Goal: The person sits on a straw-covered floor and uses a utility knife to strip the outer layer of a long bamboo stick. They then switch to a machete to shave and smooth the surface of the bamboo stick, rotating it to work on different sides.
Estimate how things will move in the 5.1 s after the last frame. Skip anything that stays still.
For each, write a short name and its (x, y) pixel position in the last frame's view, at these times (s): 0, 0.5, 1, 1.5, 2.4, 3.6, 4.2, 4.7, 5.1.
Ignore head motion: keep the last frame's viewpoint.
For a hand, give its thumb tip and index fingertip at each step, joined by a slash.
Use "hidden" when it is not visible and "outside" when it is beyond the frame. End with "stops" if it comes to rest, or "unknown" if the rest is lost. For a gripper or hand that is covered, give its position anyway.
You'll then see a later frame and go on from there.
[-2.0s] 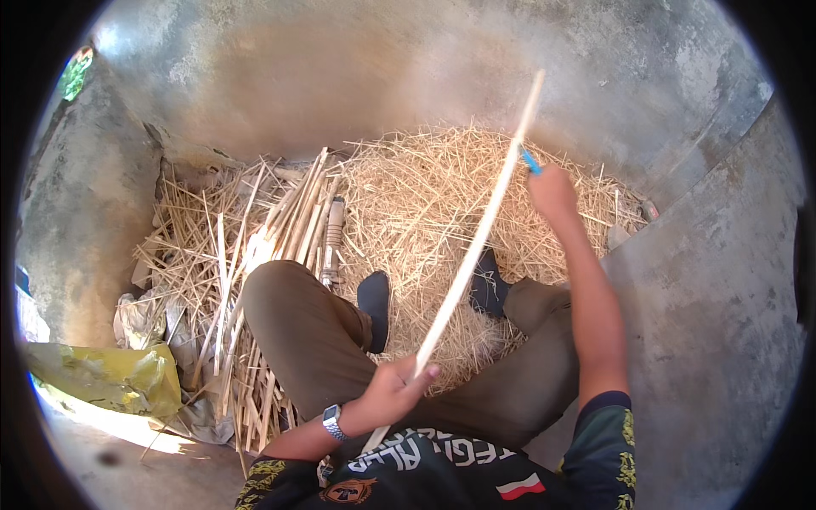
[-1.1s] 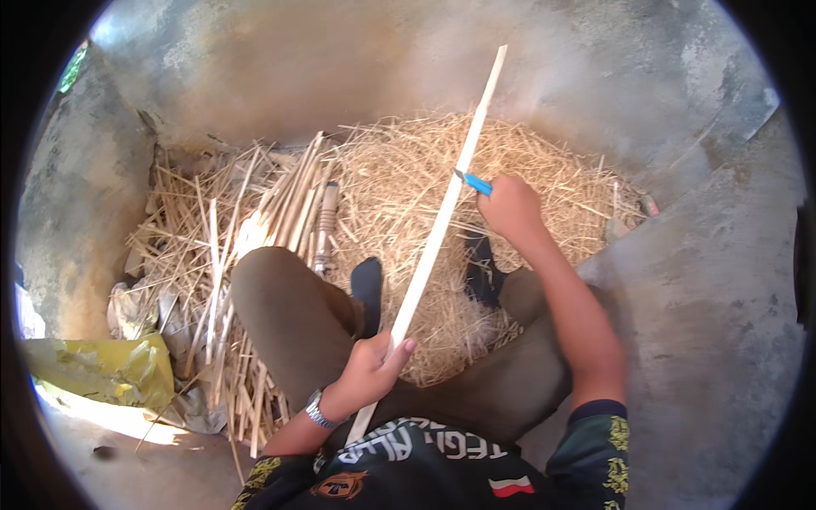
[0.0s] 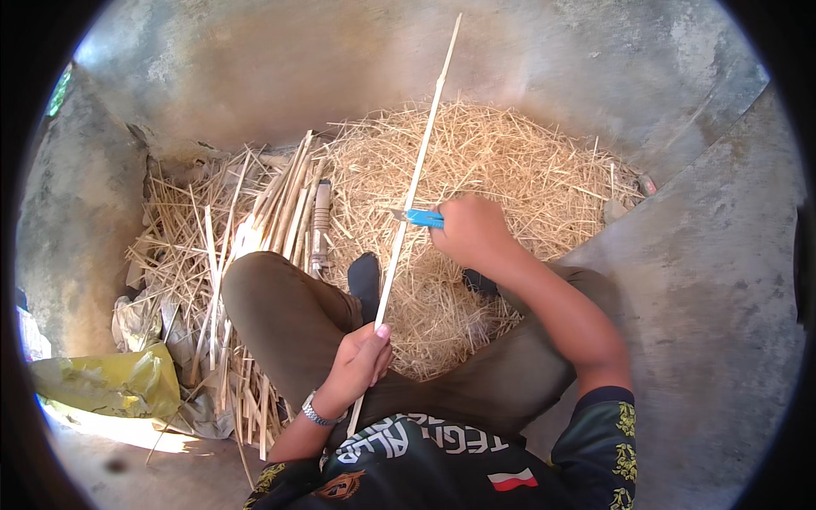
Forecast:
long bamboo strip: (403, 227) (429, 233) (428, 242) (457, 256) (446, 244) (453, 254) (447, 258) (416, 250) (416, 250)
blue utility knife: (425, 218) (474, 158) (476, 155) (533, 135) (503, 144) (513, 146) (511, 149) (457, 198) (460, 181)
left hand: (383, 325)/(381, 354) (405, 341)/(403, 362) (406, 337)/(401, 358) (423, 351)/(411, 370) (417, 348)/(409, 366) (421, 352)/(412, 369) (421, 355)/(411, 367) (406, 339)/(398, 356) (405, 341)/(395, 351)
right hand: (436, 221)/(443, 225) (480, 169)/(491, 180) (484, 166)/(493, 172) (530, 148)/(538, 161) (502, 159)/(511, 173) (517, 164)/(522, 173) (517, 166)/(524, 177) (471, 203)/(483, 210) (475, 188)/(486, 193)

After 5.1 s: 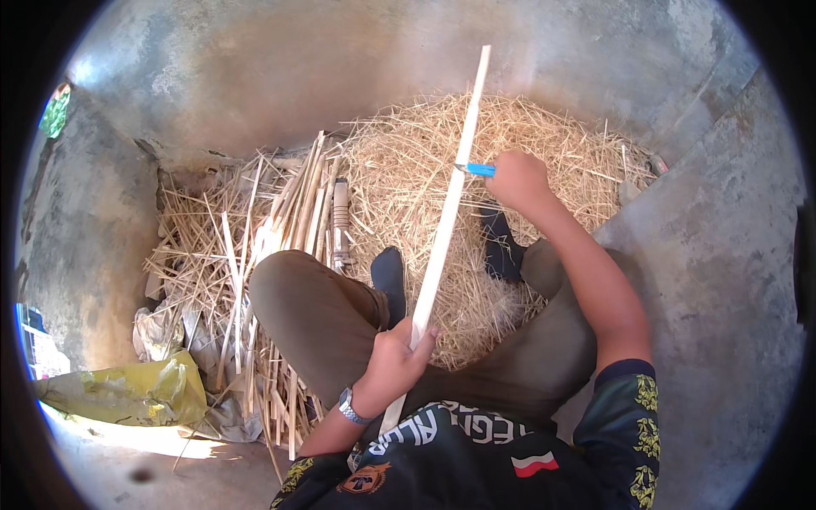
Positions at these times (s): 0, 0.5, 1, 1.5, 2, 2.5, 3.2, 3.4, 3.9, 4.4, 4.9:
long bamboo strip: (442, 240) (454, 237) (470, 242) (482, 239) (460, 239) (466, 241) (461, 234) (456, 232) (468, 229) (480, 231) (427, 213)
blue utility knife: (479, 170) (496, 157) (520, 141) (536, 129) (499, 148) (506, 145) (497, 152) (489, 153) (506, 143) (539, 121) (498, 204)
left hand: (436, 330)/(426, 341) (441, 334)/(433, 344) (448, 342)/(440, 349) (450, 345)/(440, 359) (435, 333)/(426, 360) (437, 337)/(434, 360) (428, 338)/(426, 364) (428, 339)/(426, 366) (435, 342)/(428, 367) (442, 357)/(434, 372) (415, 332)/(413, 345)
right hand: (494, 176)/(505, 180) (507, 172)/(517, 176) (526, 157)/(533, 165) (540, 147)/(545, 156) (507, 165)/(516, 171) (515, 160)/(522, 169) (506, 163)/(516, 173) (500, 164)/(512, 174) (512, 155)/(522, 164) (537, 138)/(546, 150) (486, 169)/(497, 173)

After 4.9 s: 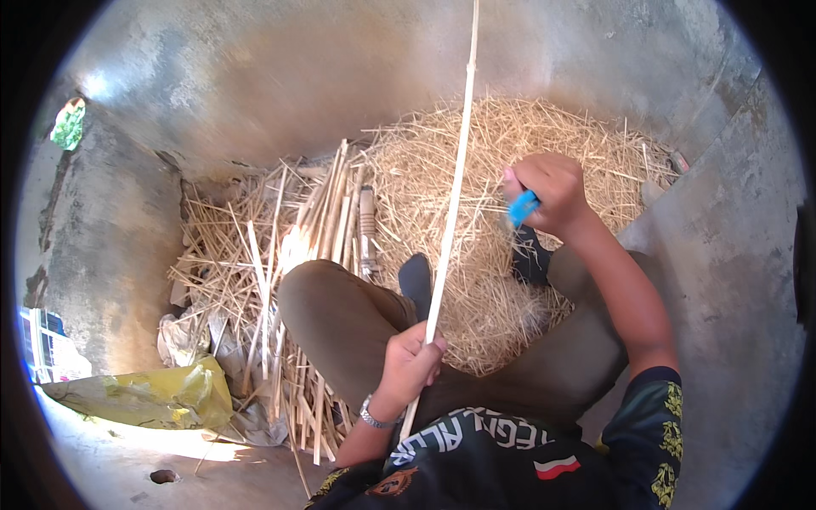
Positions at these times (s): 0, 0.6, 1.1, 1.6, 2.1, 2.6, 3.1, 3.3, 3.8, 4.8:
long bamboo strip: (451, 221) (413, 216) (418, 219) (382, 227) (364, 237) (356, 238) (375, 237) (374, 235) (374, 232) (387, 228)
blue utility knife: (522, 209) (479, 171) (514, 134) (486, 151) (418, 259) (421, 257) (415, 265) (416, 266) (417, 266) (421, 255)
left hand: (442, 338)/(440, 351) (420, 330)/(420, 343) (422, 330)/(421, 344) (413, 318)/(397, 311) (403, 274)/(367, 257) (373, 269)/(347, 274) (392, 270)/(357, 268) (387, 270)/(352, 272) (387, 277)/(349, 280) (397, 263)/(398, 268)
right hand: (508, 175)/(519, 178) (501, 186)/(499, 178) (518, 149)/(528, 147) (504, 170)/(520, 150) (455, 276)/(464, 254) (459, 274)/(468, 256) (457, 279)/(467, 262) (457, 279)/(467, 263) (466, 268)/(477, 251) (469, 266)/(471, 242)

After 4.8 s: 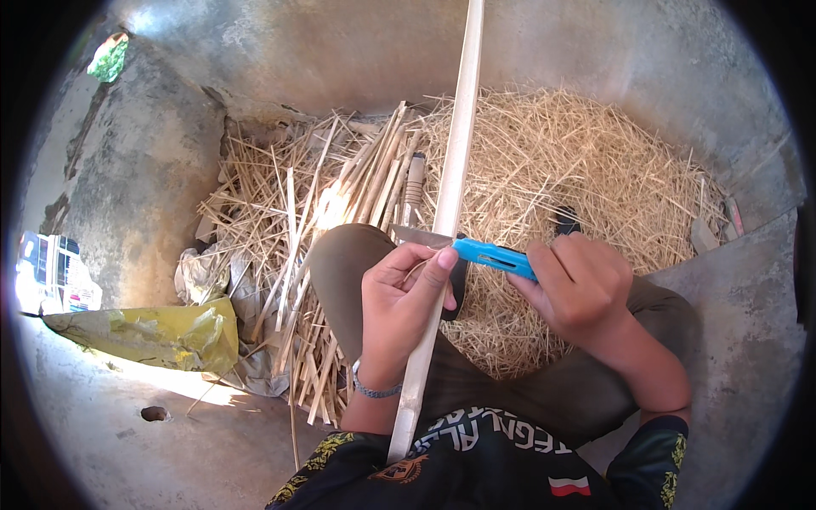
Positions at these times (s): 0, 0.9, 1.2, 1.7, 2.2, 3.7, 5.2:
long bamboo strip: (447, 214) (448, 205) (427, 206) (446, 204) (473, 204) (509, 195) (258, 192)
blue utility knife: (478, 251) (476, 248) (549, 165) (550, 203) (499, 248) (533, 212) (434, 192)
left hand: (450, 256)/(449, 260) (444, 249)/(453, 261) (422, 251)/(434, 257) (438, 257)/(454, 263) (453, 273)/(467, 302) (467, 296)/(470, 335) (249, 174)/(244, 146)
right hand: (526, 275)/(537, 252) (522, 262)/(540, 235) (565, 221)/(591, 197) (534, 235)/(555, 206) (497, 263)/(530, 239) (535, 212)/(561, 197) (450, 215)/(437, 207)

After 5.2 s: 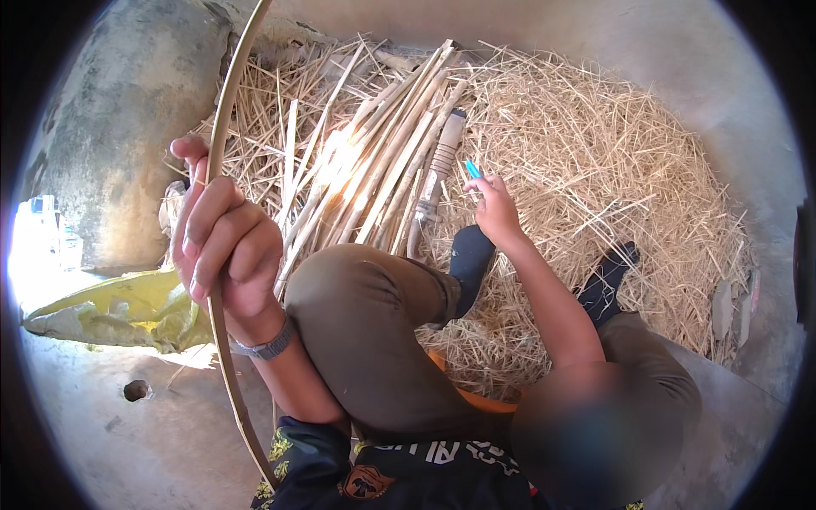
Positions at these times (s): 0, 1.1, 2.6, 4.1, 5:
long bamboo strip: (208, 217) (239, 292) (256, 64) (179, 347) hidden
blue utility knife: (474, 173) (477, 211) stops
machete: (420, 222) (571, 108) (537, 277) (722, 306) (651, 257)
wooden machete sheath: (441, 163) (505, 105) (260, 114) (474, 229) (474, 229)
left hand: (192, 181)/(180, 134) (215, 176)/(222, 139) (216, 101)/(231, 91) (523, 384)/(581, 266) unknown
right hand: (485, 201)/(472, 188) (600, 138)/(619, 141) (656, 395)/(658, 378) (640, 366)/(634, 366) (594, 354)/(593, 360)

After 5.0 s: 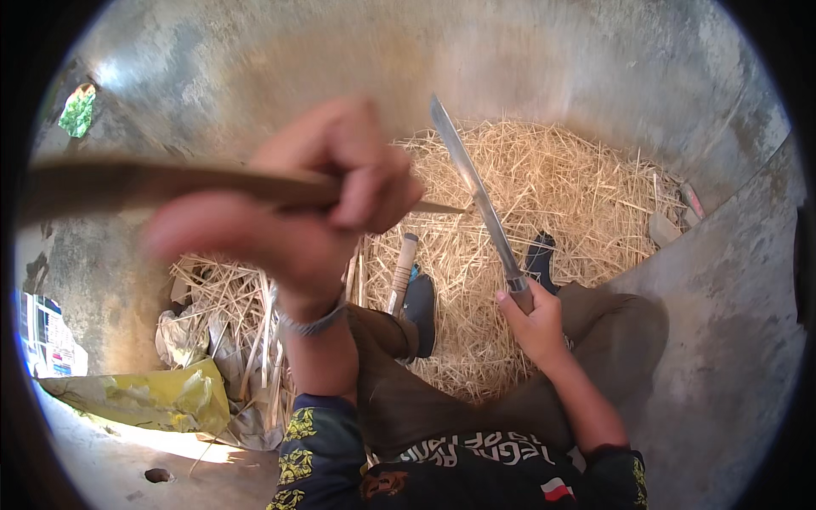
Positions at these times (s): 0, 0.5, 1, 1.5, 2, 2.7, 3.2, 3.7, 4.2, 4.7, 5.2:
long bamboo strip: (261, 186) (269, 138) (281, 127) (275, 131) (284, 130) (279, 139) (276, 138) (288, 137) (308, 135) (307, 139) (267, 146)
machete: (485, 208) (461, 232) (466, 226) (479, 228) (484, 214) (468, 226) (464, 236) (464, 235) (469, 237) (471, 239) (467, 233)
left hand: (122, 251)/(317, 188) (185, 155)/(299, 135) (203, 150)/(316, 129) (199, 153)/(309, 133) (206, 145)/(313, 132) (190, 153)/(313, 156) (192, 155)/(300, 150) (204, 155)/(308, 135) (229, 149)/(330, 135) (225, 159)/(331, 140) (176, 172)/(297, 147)
right hand: (501, 295)/(508, 302) (489, 308)/(498, 312) (488, 312)/(494, 316) (493, 309)/(499, 312) (497, 305)/(504, 306) (495, 310)/(501, 309) (494, 311)/(501, 316) (488, 316)/(497, 322) (492, 316)/(500, 315) (493, 316)/(498, 323) (492, 316)/(500, 322)

